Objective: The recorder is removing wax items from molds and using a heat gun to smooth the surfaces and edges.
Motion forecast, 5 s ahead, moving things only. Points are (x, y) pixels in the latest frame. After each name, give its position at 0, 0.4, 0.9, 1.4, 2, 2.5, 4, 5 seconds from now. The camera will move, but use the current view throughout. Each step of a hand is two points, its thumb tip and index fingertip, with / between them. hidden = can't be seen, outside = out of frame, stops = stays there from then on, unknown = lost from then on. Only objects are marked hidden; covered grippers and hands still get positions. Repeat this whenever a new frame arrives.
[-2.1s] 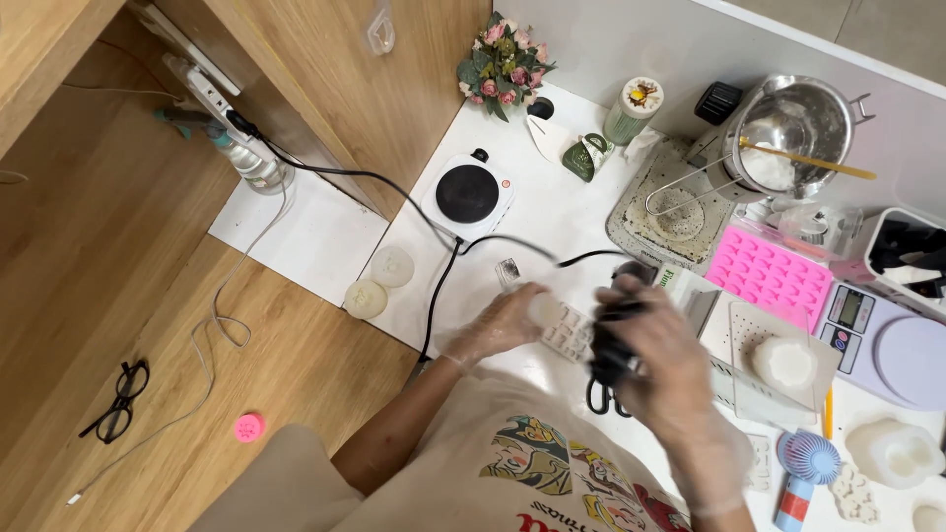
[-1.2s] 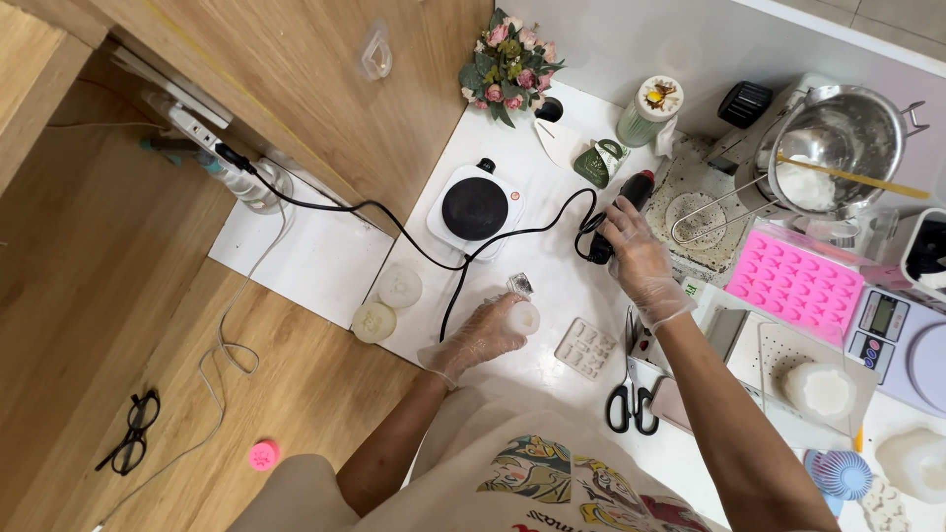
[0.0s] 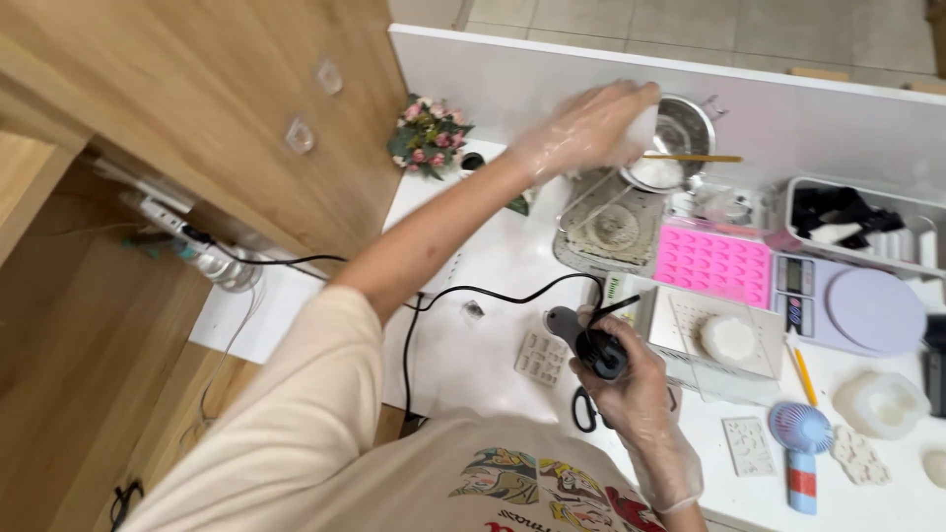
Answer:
black heat gun with red nozzle: (587, 343) (619, 356) (612, 370) (594, 439) (547, 370) (546, 351) (496, 349) (493, 338)
small round silicone mold: (640, 126) (681, 145) (488, 384) (493, 344) (497, 314) stops
flat rectangular patterned mold: (748, 445) (748, 445) (748, 445) (748, 445) (748, 445) (748, 445) (748, 445) (569, 346)
left hand: (628, 152)/(642, 105) (665, 132)/(675, 118) (493, 418)/(519, 382) (499, 342)/(499, 304) (494, 379)/(487, 339) (498, 394)/(492, 363) (541, 368)/(528, 342) (554, 349)/(529, 320)
right hand: (573, 363)/(597, 323) (597, 375)/(629, 334) (590, 393)/(626, 352) (567, 454)/(622, 419) (534, 388)/(560, 350) (536, 372)/(548, 326) (832, 476)/(845, 466) (616, 320)/(566, 312)

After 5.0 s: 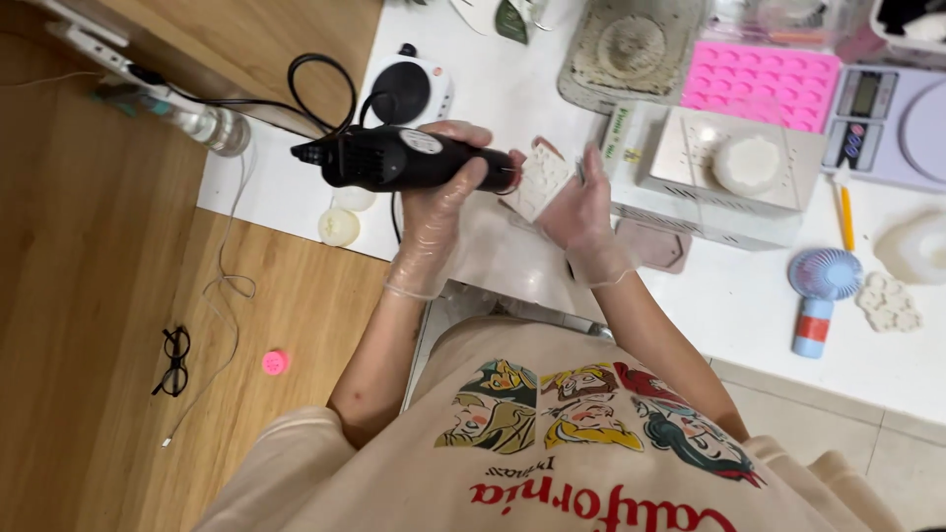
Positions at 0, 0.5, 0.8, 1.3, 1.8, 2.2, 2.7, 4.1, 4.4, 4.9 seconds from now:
black heat gun with red nozzle: (414, 160) (428, 165) (441, 91) (435, 123) (442, 115) (415, 110) (346, 211) (412, 204) (425, 229) (412, 189)
flat rectangular patterned mold: (538, 180) (541, 155) (528, 176) (523, 197) (519, 198) (510, 201) (489, 236) (486, 224) stops
flat scalloped flower mold: (888, 303) (888, 303) (888, 303) (888, 303) (888, 303) (888, 303) (888, 303) (606, 270) (514, 195) (500, 214)
left hand: (487, 169)/(460, 137) (499, 178)/(476, 138) (510, 127)/(491, 81) (501, 166)/(486, 131) (500, 163)/(483, 133) (480, 146)/(458, 113) (406, 217)/(385, 190) (476, 204)/(451, 180) (490, 228)/(463, 198) (481, 199)/(456, 166)
right hand: (594, 144)/(535, 141) (584, 135)/(521, 124) (587, 139)/(520, 129) (551, 161)/(524, 159) (553, 155)/(503, 162) (544, 162)/(497, 166) (502, 196)/(491, 207) (649, 253)/(613, 237) (568, 161)/(499, 168) (548, 168)/(487, 176)

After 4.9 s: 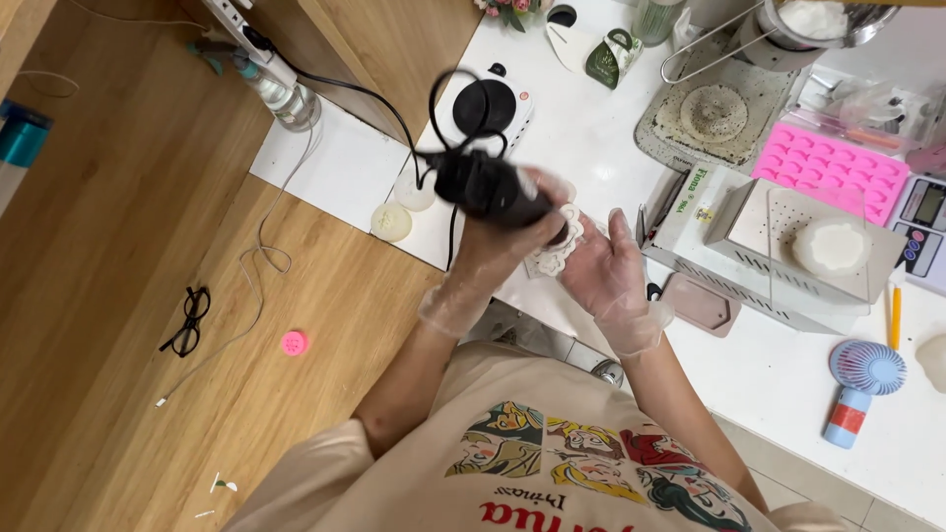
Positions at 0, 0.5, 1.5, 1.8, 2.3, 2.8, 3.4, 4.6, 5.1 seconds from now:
black heat gun with red nozzle: (500, 194) (548, 166) (514, 246) (473, 245) (385, 203) (426, 84) (515, 67) (437, 86) (455, 82)
flat scalloped flower mold: (557, 239) (576, 243) (828, 377) (884, 407) stops
large oblong translucent mold: (933, 359) (933, 359) (933, 359) outside (537, 269) (549, 134) (533, 120) stops
flat square lettered mold: (585, 243) (585, 243) (585, 243) (585, 243) (585, 243) (585, 243) (568, 244) (561, 238) (561, 238)
left hand: (565, 218)/(550, 181) (609, 213)/(601, 177) (564, 255)/(552, 228) (529, 251)/(508, 228) (440, 214)/(418, 189) (474, 100)/(464, 67) (547, 92)/(546, 77) (481, 102)/(471, 80) (492, 103)/(483, 75)
right hand: (619, 205)/(556, 201) (645, 212)/(578, 200) (936, 358)/(930, 387) outside (564, 287)/(563, 296) (578, 159)/(577, 169) (591, 231)/(588, 229) (560, 176)/(567, 158) (567, 176)/(568, 177)

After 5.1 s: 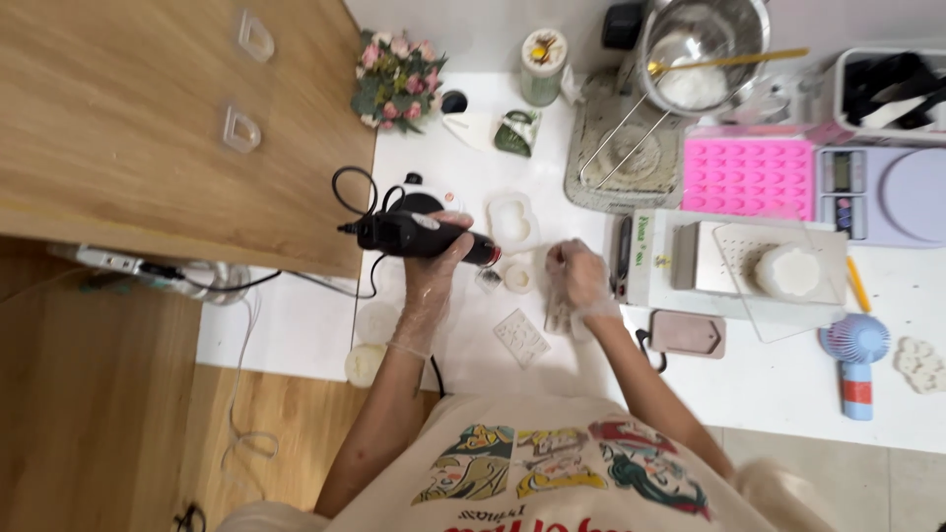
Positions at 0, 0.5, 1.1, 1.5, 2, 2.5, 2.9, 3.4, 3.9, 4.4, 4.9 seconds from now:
black heat gun with red nozzle: (426, 236) (449, 217) (479, 202) (504, 207) (497, 206) (472, 198) (448, 226) (477, 223) (473, 223) (486, 229) (473, 256)
left hand: (469, 242)/(450, 219) (489, 222)/(474, 202) (516, 215)/(509, 200) (532, 226)/(526, 211) (519, 216)/(514, 205) (511, 217)/(505, 198) (490, 255)/(479, 183) (500, 241)/(471, 189) (487, 226)/(468, 197) (502, 232)/(473, 195) (461, 291)/(450, 213)
right hand: (552, 262)/(554, 261) (753, 41)/(724, 30) (642, 267)/(632, 254) (528, 254)/(523, 220) (533, 231)/(534, 228) (567, 266)/(566, 247) (505, 276)/(511, 225) (492, 294)/(506, 237) (496, 297)/(499, 219) (507, 304)/(501, 232) (514, 290)/(520, 245)

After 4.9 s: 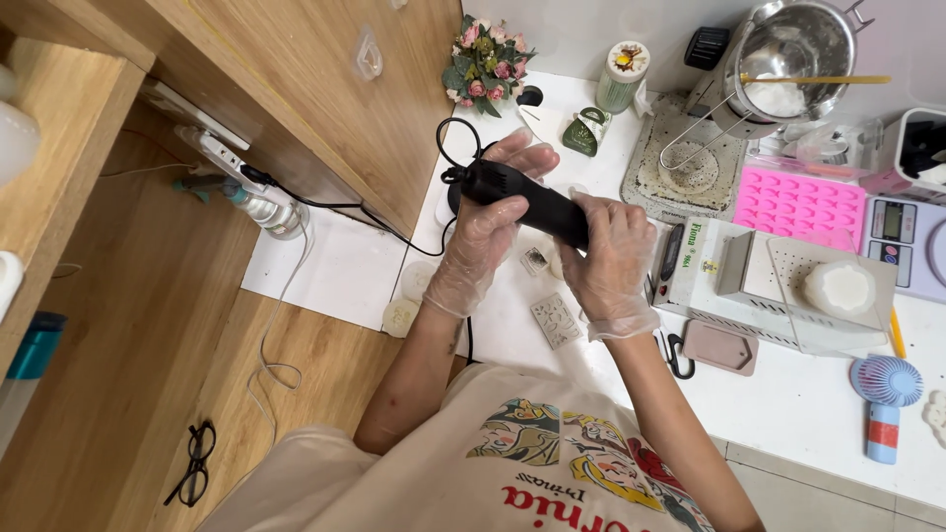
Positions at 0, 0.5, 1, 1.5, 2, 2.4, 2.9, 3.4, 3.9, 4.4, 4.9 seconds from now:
black heat gun with red nozzle: (528, 204) (546, 238) (545, 253) (347, 318) (316, 342) (309, 332) stops
left hand: (522, 206)/(526, 141) (567, 270)/(562, 190) (568, 286)/(536, 234) (279, 354)/(280, 336) (281, 383)/(286, 371) (312, 378)/(312, 379) (342, 338)/(337, 335) (347, 327)/(348, 333) (396, 331)/(391, 330) (410, 286)/(401, 273) (404, 283)/(400, 280)
right hand: (558, 241)/(577, 191) (563, 236)/(576, 198) (551, 244)/(564, 211) (423, 323)/(397, 284) (458, 363)/(441, 339) (511, 394)/(502, 368) (565, 400)/(556, 379) (565, 404)/(559, 386) (601, 397)/(599, 377) (621, 400)/(620, 382) (608, 401)/(608, 384)

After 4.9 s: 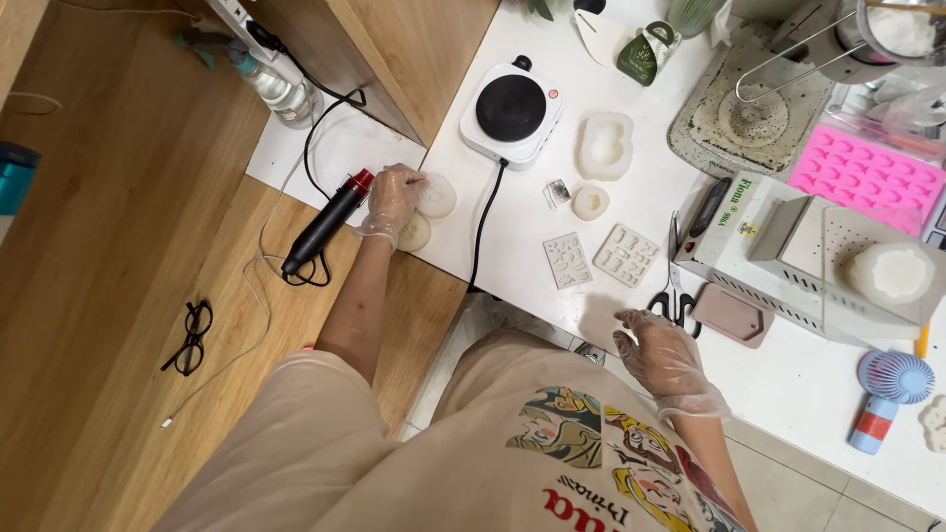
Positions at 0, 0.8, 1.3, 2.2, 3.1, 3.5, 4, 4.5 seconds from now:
left hand: (426, 185)/(421, 181) (419, 182)/(418, 181) (420, 184)/(418, 182) (405, 178)/(409, 174) (401, 172)/(403, 169) (717, 195)/(726, 183) outside outside
right hand: (619, 334)/(622, 318) (594, 326)/(598, 309) (563, 318)/(567, 302) (567, 314)/(570, 300) (582, 319)/(582, 303) (660, 331)/(658, 315) (807, 415)/(809, 394) (855, 424)/(854, 400)

